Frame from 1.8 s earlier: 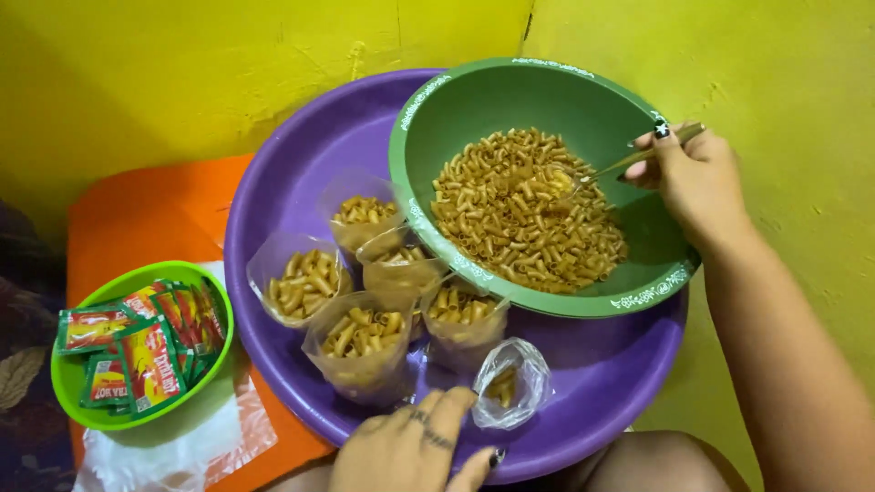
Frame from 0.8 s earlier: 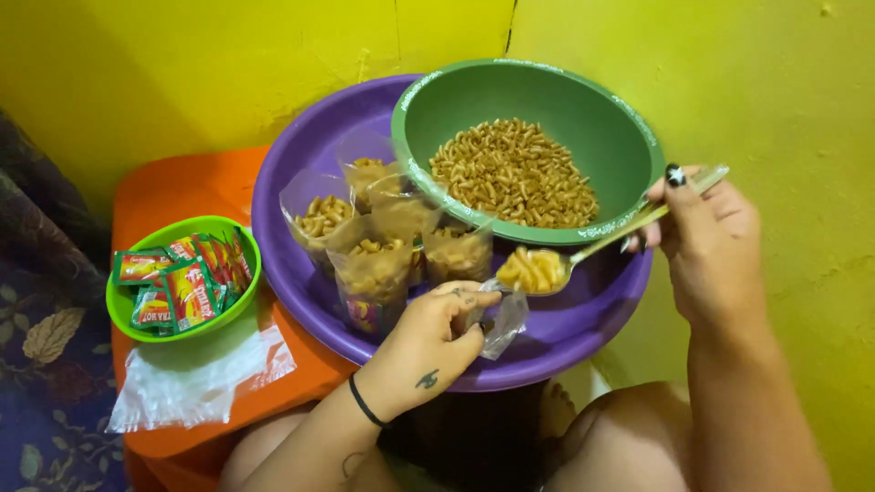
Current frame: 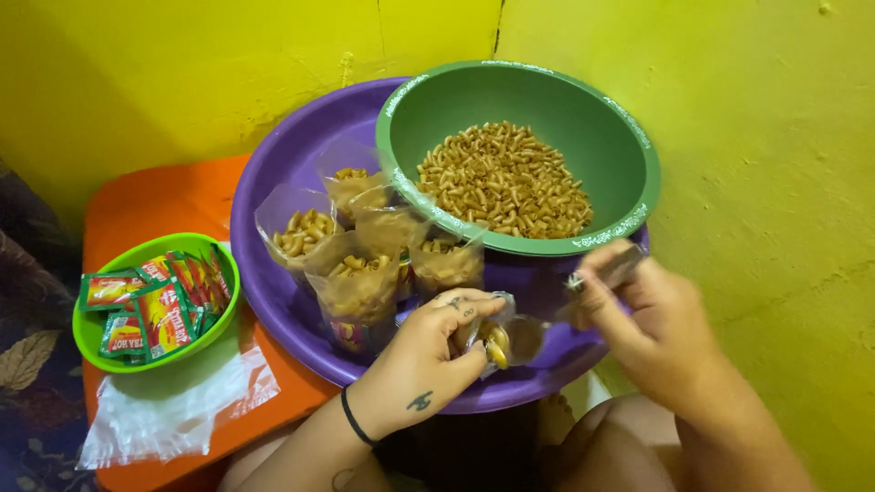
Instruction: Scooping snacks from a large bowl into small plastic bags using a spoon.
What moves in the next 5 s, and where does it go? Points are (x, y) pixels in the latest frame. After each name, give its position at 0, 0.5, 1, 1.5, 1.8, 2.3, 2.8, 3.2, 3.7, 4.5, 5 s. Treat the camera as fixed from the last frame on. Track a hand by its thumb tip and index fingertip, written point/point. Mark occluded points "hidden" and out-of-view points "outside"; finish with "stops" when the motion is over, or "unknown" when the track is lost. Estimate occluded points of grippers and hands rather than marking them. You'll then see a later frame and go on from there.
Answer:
metal spoon: (571, 301) (563, 305) (539, 316) (556, 335) (567, 344) (638, 219) (561, 222) (587, 202) (599, 257) (634, 273) (610, 265)
small plastic bag with rolled rim: (495, 336) (493, 339) (488, 323) (489, 326) (494, 328) (492, 335) (492, 335) (486, 344) (482, 346) (459, 336) (449, 324)
left hand: (477, 345)/(479, 342) (480, 349)/(512, 308) (464, 338)/(458, 346) (455, 333)/(494, 297) (455, 332)/(494, 298) (490, 359)/(493, 334) (476, 339)/(485, 340) (463, 357)/(504, 322) (466, 353)/(491, 315) (444, 352)/(480, 306) (432, 339)/(461, 289)
right hand: (585, 285)/(580, 293) (574, 297)/(576, 291) (573, 306)/(570, 301) (580, 360)/(543, 339) (571, 357)/(541, 349) (671, 216)/(656, 209) (577, 213)/(565, 214) (614, 179)/(594, 202) (630, 218)/(612, 226) (658, 261)/(658, 257) (633, 256)/(629, 250)

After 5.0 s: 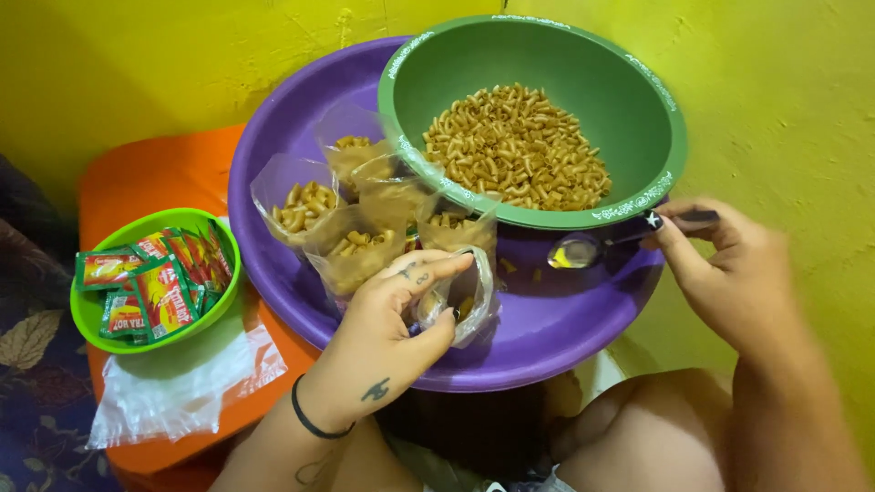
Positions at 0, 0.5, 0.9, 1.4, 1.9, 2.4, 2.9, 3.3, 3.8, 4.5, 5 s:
metal spoon: (633, 235) (611, 238) (642, 260) (635, 270) (576, 295) (598, 300) (634, 270) (658, 236) (597, 280) (602, 276) (510, 318)
small plastic bag with rolled rim: (461, 298) (460, 298) (459, 299) (470, 309) (474, 301) (473, 301) (476, 304) (475, 304) (480, 301) (493, 314) (494, 321)
left hand: (444, 314)/(475, 262) (443, 314)/(474, 262) (444, 318)/(474, 264) (454, 326)/(485, 276) (461, 315)/(490, 269) (460, 318)/(485, 292) (464, 320)/(490, 274) (462, 320)/(457, 317) (460, 317)/(454, 319) (482, 320)/(503, 271) (479, 318)/(494, 267)
right hand: (659, 225)/(654, 219) (642, 251)/(641, 240) (676, 255)/(679, 254) (666, 255)/(656, 251) (608, 279)/(593, 283) (639, 262)/(629, 262) (677, 274)/(675, 265) (701, 232)/(689, 233) (635, 257)/(616, 285) (650, 240)/(643, 247) (507, 313)/(505, 303)

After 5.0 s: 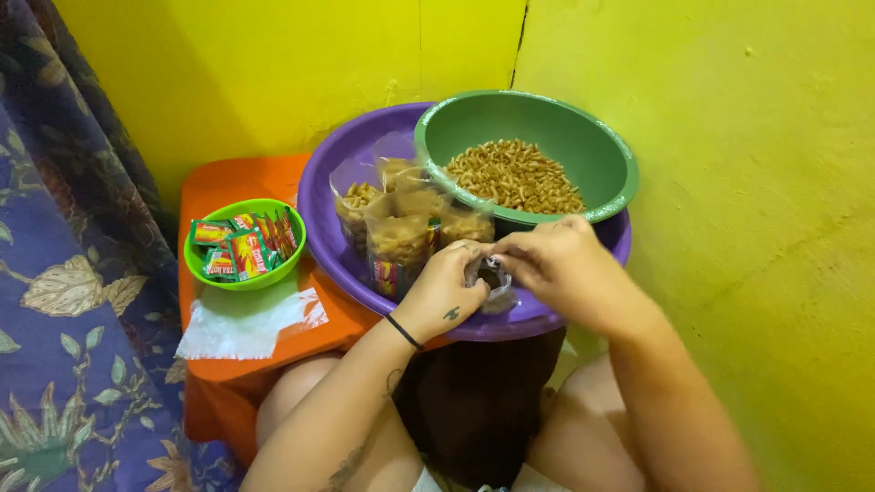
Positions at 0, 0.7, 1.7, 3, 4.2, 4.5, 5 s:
metal spoon: (503, 262) (535, 183) (567, 178) (515, 233) (579, 157) (542, 189) (514, 173)
left hand: (482, 282)/(495, 249) (478, 278)/(497, 248) (478, 283)/(500, 254) (465, 280)/(491, 272) (474, 277)/(500, 257) (443, 236)/(458, 216) (334, 181)/(317, 177)
right hand: (501, 258)/(501, 253) (554, 175)/(551, 177) (610, 153)/(599, 166) (546, 251)/(543, 254) (632, 155)/(620, 155) (569, 184)/(562, 185) (484, 172)/(480, 163)

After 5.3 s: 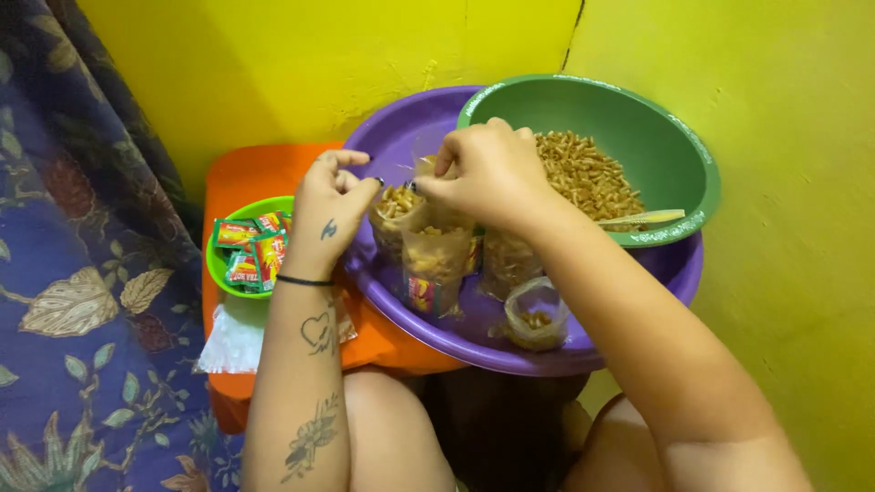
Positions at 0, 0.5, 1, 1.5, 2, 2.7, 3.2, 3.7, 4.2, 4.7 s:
clear bag filled with snacks: (394, 209) (387, 198) (384, 181) stops
clear bag filled with snacks: (435, 265) (435, 265) (435, 265) (417, 249) stops
clear bag filled with snacks: (511, 261) (511, 261) (511, 261) (511, 261) (511, 261) (512, 253) (471, 272) (475, 273) (482, 277) (485, 281)
left hand: (373, 185)/(368, 167) (360, 162)/(350, 136) (373, 184)/(347, 161) (365, 191)/(349, 155) (369, 181)/(352, 147) (478, 224)/(477, 223) (430, 237)/(430, 236) (451, 264)/(443, 228) (451, 244)/(444, 234) (464, 253)/(464, 256)
right hand: (419, 182)/(441, 181) (416, 170)/(425, 179) (422, 200)/(427, 192) (408, 186)/(418, 184) (479, 176)/(489, 171) (523, 214)/(534, 209) (487, 213)/(492, 211) (494, 228)/(498, 226) (515, 223)/(522, 229) (486, 216)/(485, 206)

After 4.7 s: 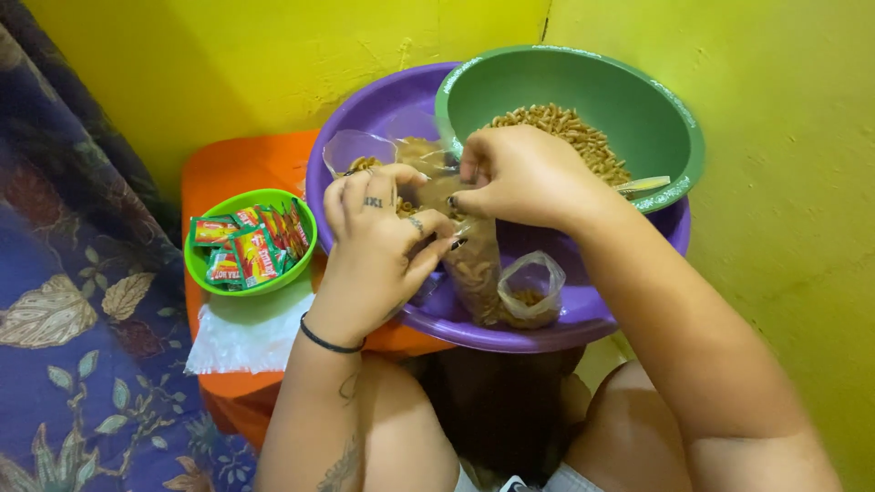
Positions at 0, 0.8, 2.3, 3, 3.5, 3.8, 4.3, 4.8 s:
metal spoon: (622, 189) (622, 189) (622, 189) (611, 185) (607, 157) (621, 161) (630, 162) (727, 193)
small plastic bag with rolled rim: (530, 291) (530, 291) (530, 291) (545, 289) stops
clear bag filled with snacks: (473, 264) (455, 255) (494, 234) stops
left hand: (450, 237)/(450, 240) (418, 224)/(419, 212) (528, 300)/(503, 278) (532, 290)/(545, 265) (540, 288)/(554, 276) (530, 288)/(532, 268) (531, 287)/(545, 273) (533, 287)/(543, 251)
right hand: (470, 197)/(469, 186) (480, 185)/(486, 187) (615, 175)/(626, 159) (605, 193)/(599, 184) (590, 154)/(595, 134) (601, 154)/(591, 147) (634, 141)/(628, 137) (698, 151)/(702, 152)

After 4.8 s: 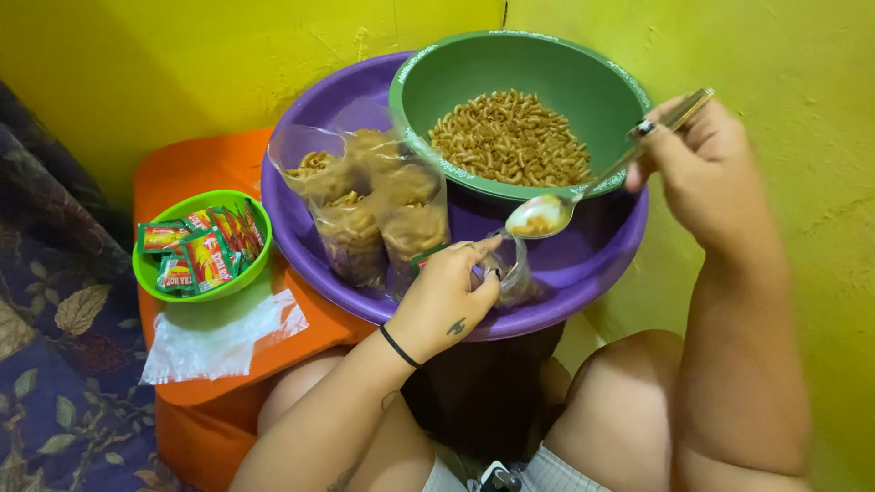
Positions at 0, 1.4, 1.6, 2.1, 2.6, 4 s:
metal spoon: (611, 168) (580, 215) (579, 219) (565, 224) (567, 224) (572, 157)
left hand: (492, 274)/(502, 238) (500, 286)/(490, 285) (476, 275)/(478, 278) (470, 271)/(473, 278) (466, 264)/(469, 265) (472, 262)/(470, 273)
right hand: (642, 130)/(645, 131) (599, 206)/(589, 206) (594, 207)/(589, 212) (588, 207)/(583, 208) (587, 206)/(585, 212) (590, 132)/(588, 144)

